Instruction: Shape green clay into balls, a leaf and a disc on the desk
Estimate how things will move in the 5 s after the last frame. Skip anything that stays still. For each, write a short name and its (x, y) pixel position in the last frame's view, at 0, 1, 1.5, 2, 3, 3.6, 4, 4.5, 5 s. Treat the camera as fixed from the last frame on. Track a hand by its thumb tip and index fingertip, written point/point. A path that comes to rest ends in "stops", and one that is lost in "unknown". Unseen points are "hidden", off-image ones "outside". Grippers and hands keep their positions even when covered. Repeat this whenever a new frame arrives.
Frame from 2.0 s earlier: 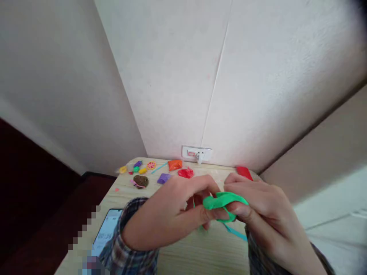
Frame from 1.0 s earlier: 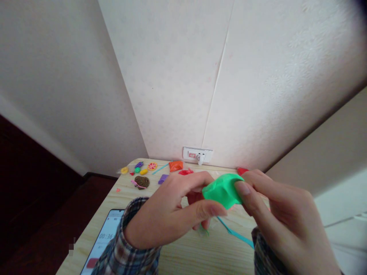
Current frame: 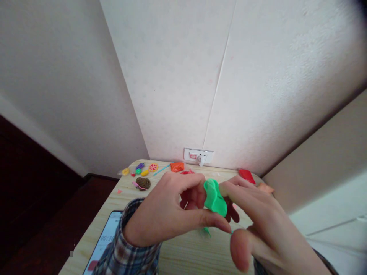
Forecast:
green clay lump: (214, 198) (237, 188) (247, 200) (208, 189) (192, 184) (201, 195) (204, 190) (204, 189) (198, 190)
bag of green clay: (206, 230) (206, 230) (206, 230) (206, 230) (211, 203) (211, 211) stops
left hand: (244, 226)/(204, 213) (244, 200)/(230, 179) (261, 222)/(249, 193) (206, 191)/(202, 202) (194, 185)/(196, 182) (205, 193)/(201, 203) (206, 188)/(205, 200) (201, 183)/(199, 199) (193, 183)/(194, 199)
right hand: (233, 269)/(221, 223) (229, 186)/(227, 213) (256, 207)/(223, 209) (224, 187)/(217, 195) (211, 198)/(210, 185) (207, 197)/(206, 206) (210, 186)/(212, 201) (208, 183)/(209, 196) (200, 185)/(197, 198)

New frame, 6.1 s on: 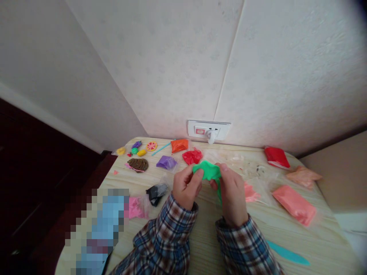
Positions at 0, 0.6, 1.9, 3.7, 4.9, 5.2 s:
green clay lump: (206, 170) (205, 168) (195, 172) hidden hidden hidden
left hand: (203, 169)/(202, 182) (200, 166)/(206, 165) (195, 161)/(196, 149) (212, 168)/(222, 155) (187, 162)/(214, 150) (196, 161)/(227, 164)
right hand: (220, 164)/(214, 185) (209, 170)/(204, 180) (190, 178)/(192, 161) (208, 178)/(217, 143) (194, 180)/(199, 151) (190, 190)/(194, 156)

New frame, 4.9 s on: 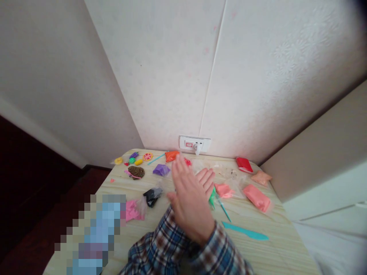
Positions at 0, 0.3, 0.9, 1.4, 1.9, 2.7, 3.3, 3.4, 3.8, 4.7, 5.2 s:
green clay lump: hidden hidden (185, 196) (199, 189) (194, 186) (194, 188) (193, 187) (193, 188) (192, 188) (191, 189) (188, 186)
left hand: (182, 165)/(201, 158) (188, 164)/(210, 167) (181, 165)/(201, 160) (198, 186)/(201, 182) (193, 186)/(195, 179) (196, 189)/(197, 185) (195, 190)/(193, 185) (195, 190)/(193, 186) (195, 191)/(191, 186) (195, 191)/(190, 187) (193, 189)/(188, 184)
right hand: (187, 180)/(190, 157) (184, 185)/(188, 159) (182, 195)/(183, 167) (192, 190)/(191, 177) (194, 191)/(192, 182) (196, 191)/(195, 187) (196, 192)/(193, 187) (196, 192)/(193, 187) (195, 193)/(191, 187) (195, 195)/(191, 188) (199, 191)/(196, 192)

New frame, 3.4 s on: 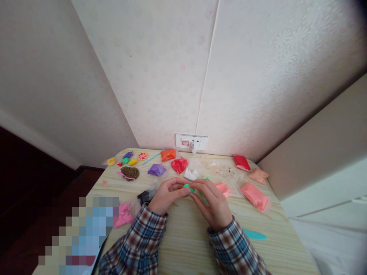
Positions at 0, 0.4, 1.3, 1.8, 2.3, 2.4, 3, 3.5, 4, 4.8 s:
green clay lump: (189, 188) (187, 188) (186, 190) (183, 187) (185, 189) (185, 189) (182, 189) (178, 185) (167, 199) (162, 196)
left hand: (190, 191)/(188, 186) (190, 192)/(186, 186) (190, 192)/(186, 187) (188, 189)/(184, 184) (188, 186)/(187, 184) (188, 186)/(186, 185) (187, 184)/(188, 182) (180, 179)/(182, 178) (169, 192)/(172, 190) (163, 191)/(166, 188)
right hand: (191, 192)/(188, 188) (190, 193)/(187, 187) (190, 195)/(187, 189) (195, 191)/(191, 192) (195, 190)/(193, 189) (195, 190)/(195, 189) (197, 187)/(194, 186) (200, 186)/(193, 185) (197, 199)/(194, 199) (184, 270)/(177, 233)

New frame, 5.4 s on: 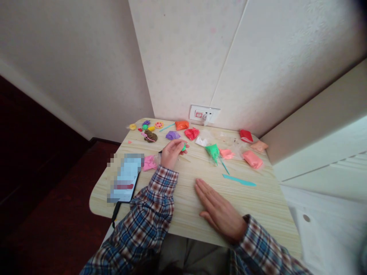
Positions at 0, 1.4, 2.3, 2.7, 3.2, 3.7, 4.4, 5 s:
green clay lump: (184, 148) (181, 146) (186, 147) (194, 157) (198, 164) (200, 162) (196, 161) (197, 148)
left hand: (185, 143)/(185, 144) (186, 147)/(185, 144) (190, 148)/(187, 146) (197, 161)/(192, 155) (204, 165)/(197, 164) (205, 160)/(196, 160) (204, 161)/(196, 157) (185, 145)/(180, 142)
right hand: (194, 201)/(191, 177) (193, 170)/(188, 156) (194, 174)/(192, 162) (198, 167)/(198, 154) (196, 171)/(197, 164) (204, 165)/(203, 165) (194, 170)/(198, 159) (224, 153)/(223, 151)

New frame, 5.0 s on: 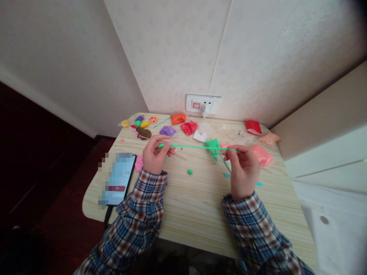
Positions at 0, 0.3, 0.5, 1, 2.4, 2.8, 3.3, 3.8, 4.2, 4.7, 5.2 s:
green clay lump: (192, 147) (195, 154) (194, 152) (194, 156) (194, 157) (193, 157) (194, 157) (192, 158) (188, 157) (181, 154) (176, 153)
left hand: (178, 144)/(173, 141) (183, 145)/(185, 150) (187, 151)/(184, 147) (189, 161)/(188, 147) (191, 153)/(193, 154) (194, 157)/(189, 153) (194, 154)/(191, 154) (195, 157)/(195, 154) (197, 161)/(192, 156) (185, 149)/(186, 149) (177, 147)/(179, 146)
right hand: (225, 152)/(224, 149) (216, 154)/(213, 154) (213, 156)/(213, 156) (207, 161)/(205, 158) (202, 161)/(203, 161) (200, 163)/(200, 163) (206, 160)/(202, 159) (206, 159)/(203, 153) (207, 157)/(207, 154) (210, 160)/(204, 160) (207, 197)/(202, 178)

